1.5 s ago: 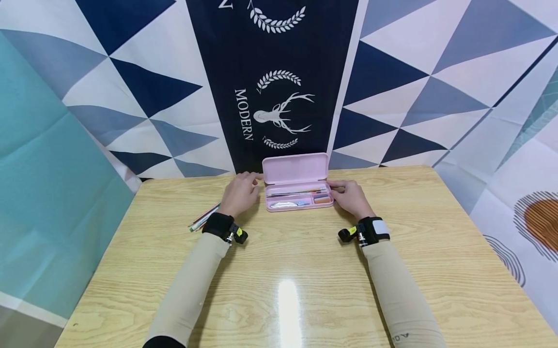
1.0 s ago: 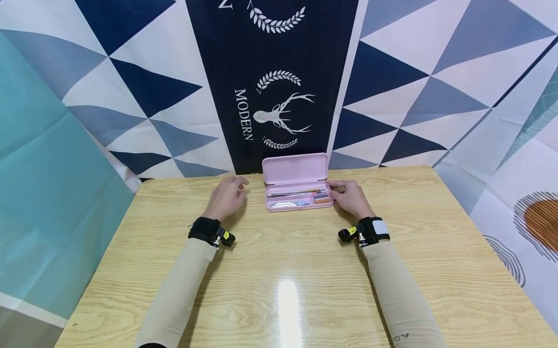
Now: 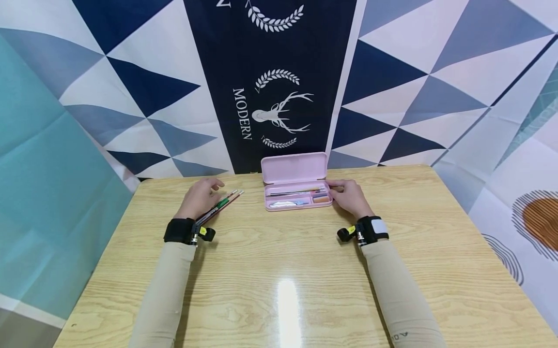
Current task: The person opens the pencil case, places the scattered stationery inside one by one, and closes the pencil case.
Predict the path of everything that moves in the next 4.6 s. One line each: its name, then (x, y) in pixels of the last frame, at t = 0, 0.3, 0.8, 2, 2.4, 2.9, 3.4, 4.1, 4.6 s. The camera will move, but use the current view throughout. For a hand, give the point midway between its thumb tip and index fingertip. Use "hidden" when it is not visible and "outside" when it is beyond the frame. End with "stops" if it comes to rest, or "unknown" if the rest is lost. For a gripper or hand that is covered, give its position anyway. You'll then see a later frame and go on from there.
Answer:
tan wooden pencil: (221, 202) (221, 202) (221, 202) (217, 203) (217, 202) (213, 200) (210, 195) (217, 193) (224, 191)
left hand: (232, 190) (229, 194) (224, 204) (224, 206) (224, 205) (223, 200) (221, 195) (227, 195) (235, 193)

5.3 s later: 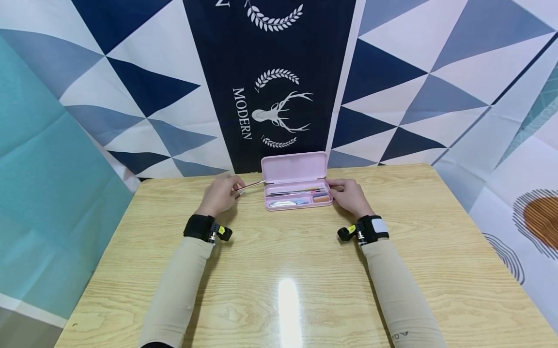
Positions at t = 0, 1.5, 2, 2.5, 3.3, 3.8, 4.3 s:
tan wooden pencil: (239, 189) (271, 187) (281, 186) (289, 187) (298, 190) stops
left hand: (250, 191) (278, 191) (288, 190) (295, 191) (304, 192) stops

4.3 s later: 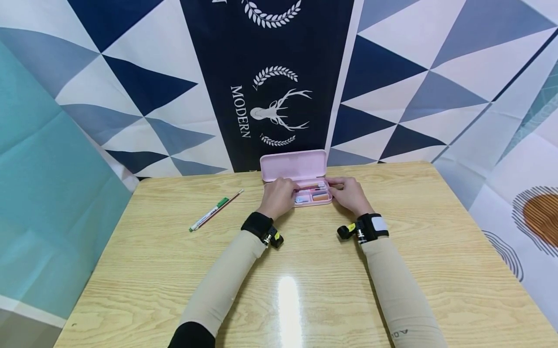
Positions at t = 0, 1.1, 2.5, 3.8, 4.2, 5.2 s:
left hand: (305, 191) (305, 191) (290, 188) (258, 191) (250, 194) (226, 203)

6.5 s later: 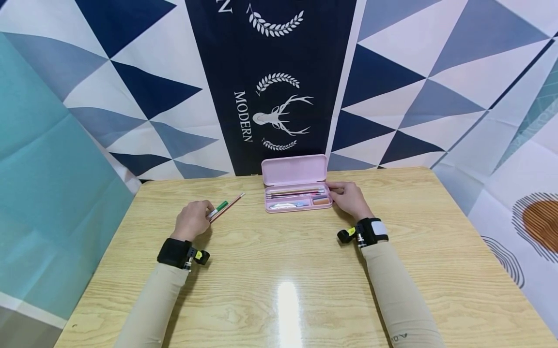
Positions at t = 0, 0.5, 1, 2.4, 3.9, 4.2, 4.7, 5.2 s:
white marker with green cap: (211, 215) (209, 211) (212, 205) (245, 194) (290, 185) (297, 184) (298, 188) (298, 192)
left hand: (219, 216) (219, 212) (221, 205) (254, 193) (297, 186) (303, 185) (306, 189) (307, 193)

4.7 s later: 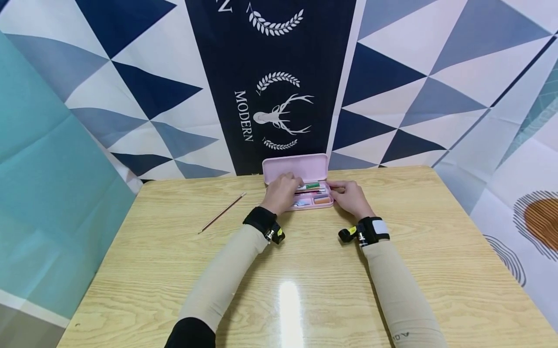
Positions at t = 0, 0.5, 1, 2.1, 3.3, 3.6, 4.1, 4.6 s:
red pencil: (221, 214) (221, 214) (221, 214) (221, 214) (221, 214) (221, 214) (221, 214) (231, 201)
left hand: (306, 188) (308, 192) (307, 193) (299, 189) (261, 190) (253, 190) (244, 190) (241, 203)

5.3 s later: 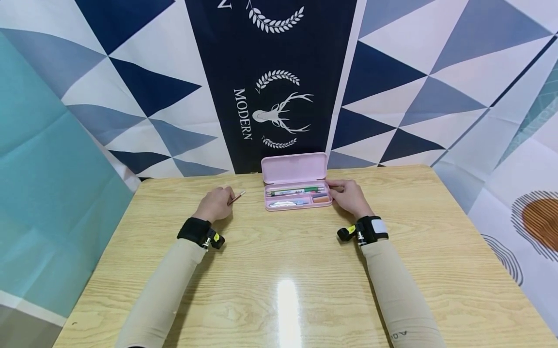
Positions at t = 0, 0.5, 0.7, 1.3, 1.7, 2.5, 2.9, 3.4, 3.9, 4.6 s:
red pencil: (231, 202) (228, 197) (229, 194) (241, 191) (251, 188) (274, 187) (286, 185) (298, 183) (307, 181) (308, 188)
left hand: (242, 202) (242, 197) (242, 194) (250, 191) (261, 189) (284, 189) (295, 188) (307, 184) (314, 183) (314, 188)

